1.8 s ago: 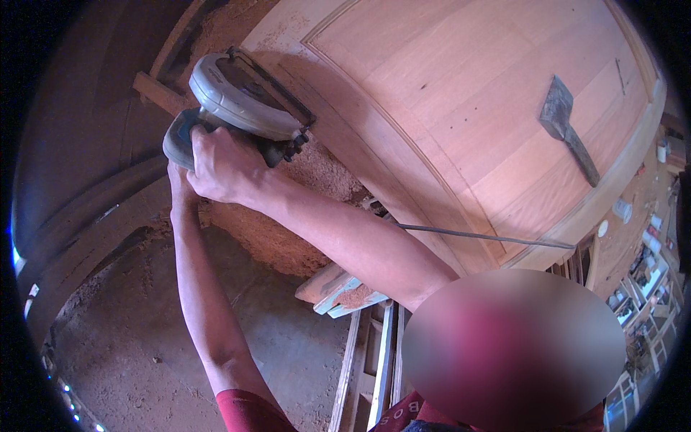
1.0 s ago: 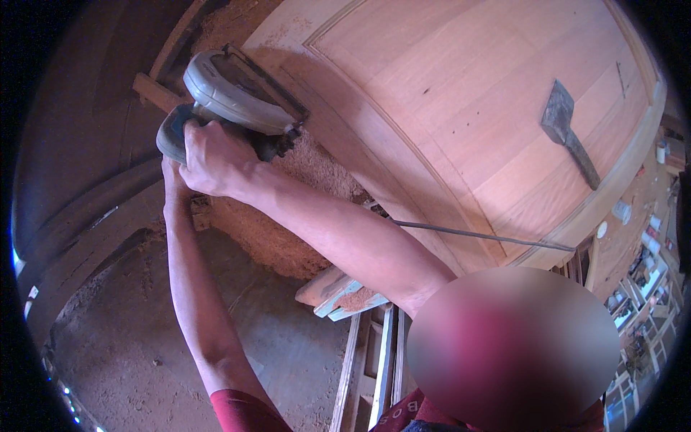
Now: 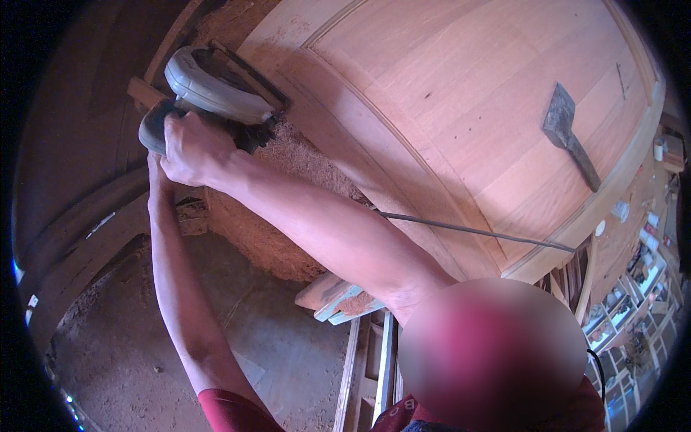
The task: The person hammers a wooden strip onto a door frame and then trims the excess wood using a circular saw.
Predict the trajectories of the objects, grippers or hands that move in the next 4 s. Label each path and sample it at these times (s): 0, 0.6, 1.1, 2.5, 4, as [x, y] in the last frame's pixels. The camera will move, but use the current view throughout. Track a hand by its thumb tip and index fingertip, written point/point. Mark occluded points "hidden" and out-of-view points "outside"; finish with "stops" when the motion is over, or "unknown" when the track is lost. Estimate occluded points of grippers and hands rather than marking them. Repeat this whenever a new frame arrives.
blue and silver circular saw: [209, 97] [203, 112] [362, 361] [633, 312] [519, 319]
left hand: [179, 143]/[169, 127] [183, 161]/[155, 137] [326, 422]/[288, 399] [404, 253]/[412, 245] [479, 354]/[489, 318]
right hand: [166, 155]/[178, 135] [194, 196]/[186, 153] [405, 411]/[385, 398] [621, 340]/[632, 330] [494, 376]/[504, 349]

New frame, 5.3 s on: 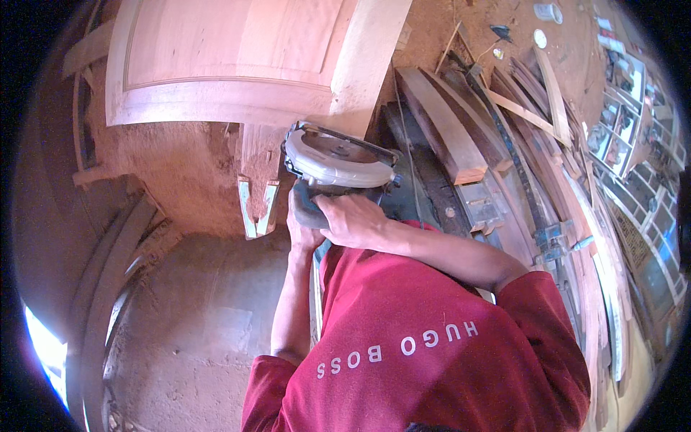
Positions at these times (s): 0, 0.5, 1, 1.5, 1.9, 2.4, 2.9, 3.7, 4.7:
right hand: [324, 224]/[324, 204] [322, 222]/[324, 203] [323, 221]/[327, 205] [326, 223]/[329, 202] [328, 220]/[327, 201] [329, 223]/[329, 200] [330, 223]/[329, 202] [331, 221]/[330, 198] [337, 221]/[335, 200]

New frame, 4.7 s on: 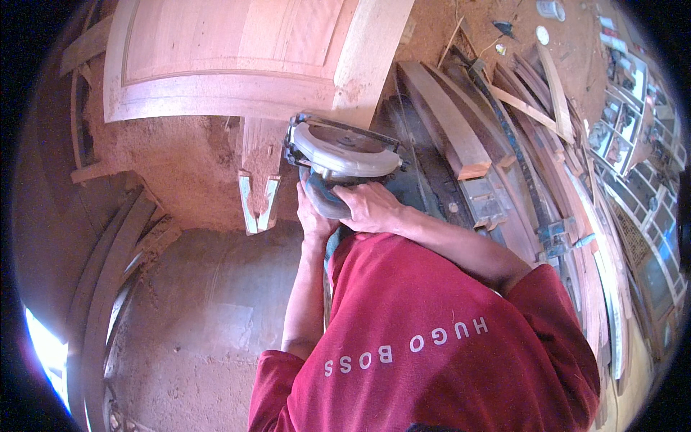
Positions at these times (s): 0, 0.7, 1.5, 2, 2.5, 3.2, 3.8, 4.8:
left hand: [339, 195]/[312, 172] [346, 195]/[322, 173] [344, 192]/[319, 170] [346, 192]/[320, 169] [352, 191]/[323, 168] [345, 191]/[320, 168] [340, 190]/[316, 167] [335, 202]/[305, 172]
right hand: [341, 216]/[338, 195] [346, 213]/[342, 193] [350, 211]/[346, 192] [356, 212]/[350, 190] [363, 210]/[356, 185] [355, 208]/[347, 186] [354, 207]/[346, 184] [329, 218]/[323, 192]

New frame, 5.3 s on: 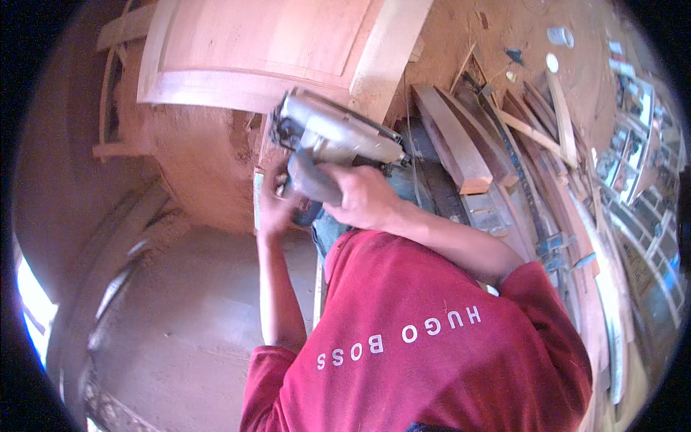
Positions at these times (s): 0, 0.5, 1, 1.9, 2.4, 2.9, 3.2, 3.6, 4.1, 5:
blue and silver circular saw: [329, 143] [432, 63] [445, 82] [341, 163] [334, 161] stops
left hand: [303, 177]/[291, 154] [356, 145]/[344, 126] [353, 142]/[347, 129] [336, 204]/[309, 174] [330, 204]/[307, 175] [330, 201]/[310, 175] [333, 200]/[314, 175] [334, 197]/[315, 174] [339, 196]/[316, 170] [337, 198]/[311, 168]
right hand: [326, 202]/[322, 168] [461, 92]/[465, 82] [473, 111]/[474, 102] [324, 211]/[324, 194] [319, 206]/[321, 188] [320, 205]/[320, 187] [322, 207]/[323, 187] [324, 207]/[326, 188] [333, 207]/[332, 188] [326, 204]/[324, 183]

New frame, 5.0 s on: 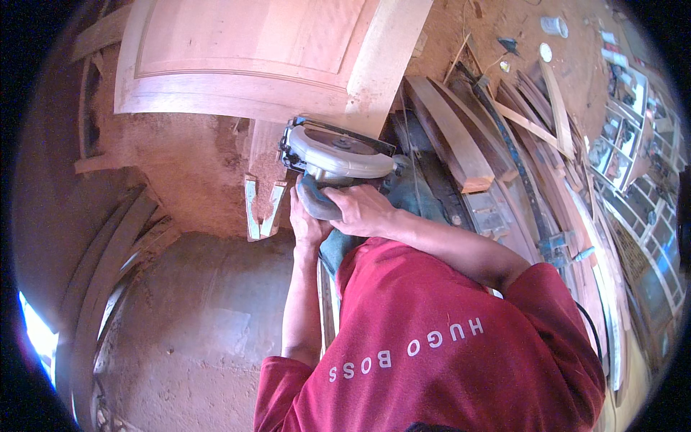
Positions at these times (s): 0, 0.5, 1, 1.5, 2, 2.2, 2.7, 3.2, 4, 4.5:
blue and silver circular saw: [335, 164] [319, 125] [594, 85] [646, 151] [642, 141] [623, 145] [618, 141] [598, 128] [583, 97] [570, 2]
left hand: [338, 206]/[309, 176] [234, 167]/[235, 146] [332, 120]/[339, 113] [309, 121]/[312, 120] [290, 135]/[293, 137] [287, 146]/[289, 148] [254, 145]/[242, 154] [376, 56]/[360, 46] outside unknown
right hand: [329, 218]/[325, 194] [338, 190]/[332, 148] [602, 124]/[604, 118] [640, 183]/[649, 174] [639, 163]/[640, 162] [619, 165]/[618, 164] [613, 162]/[614, 159] [597, 137]/[602, 136] [590, 101]/[591, 107] outside/[578, 3]

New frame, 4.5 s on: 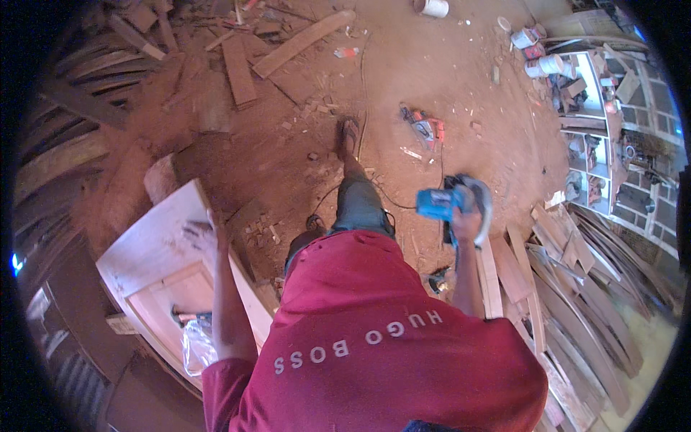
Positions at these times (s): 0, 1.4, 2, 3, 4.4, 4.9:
blue and silver circular saw: [456, 207] [351, 79] stops
orange electric planer: [424, 126] [424, 126] [435, 144] [407, 106] [196, 266] [197, 261]
left hand: [215, 218]/[187, 221] [223, 187]/[193, 186] [221, 183]/[190, 180] [251, 210]/[210, 220] [279, 306]/[268, 314] [193, 252]/[178, 255]
right hand: [454, 208]/[466, 195] [351, 112]/[349, 105] [445, 152]/[448, 149] [406, 103]/[409, 93] [214, 280]/[197, 275] [251, 224]/[233, 217]

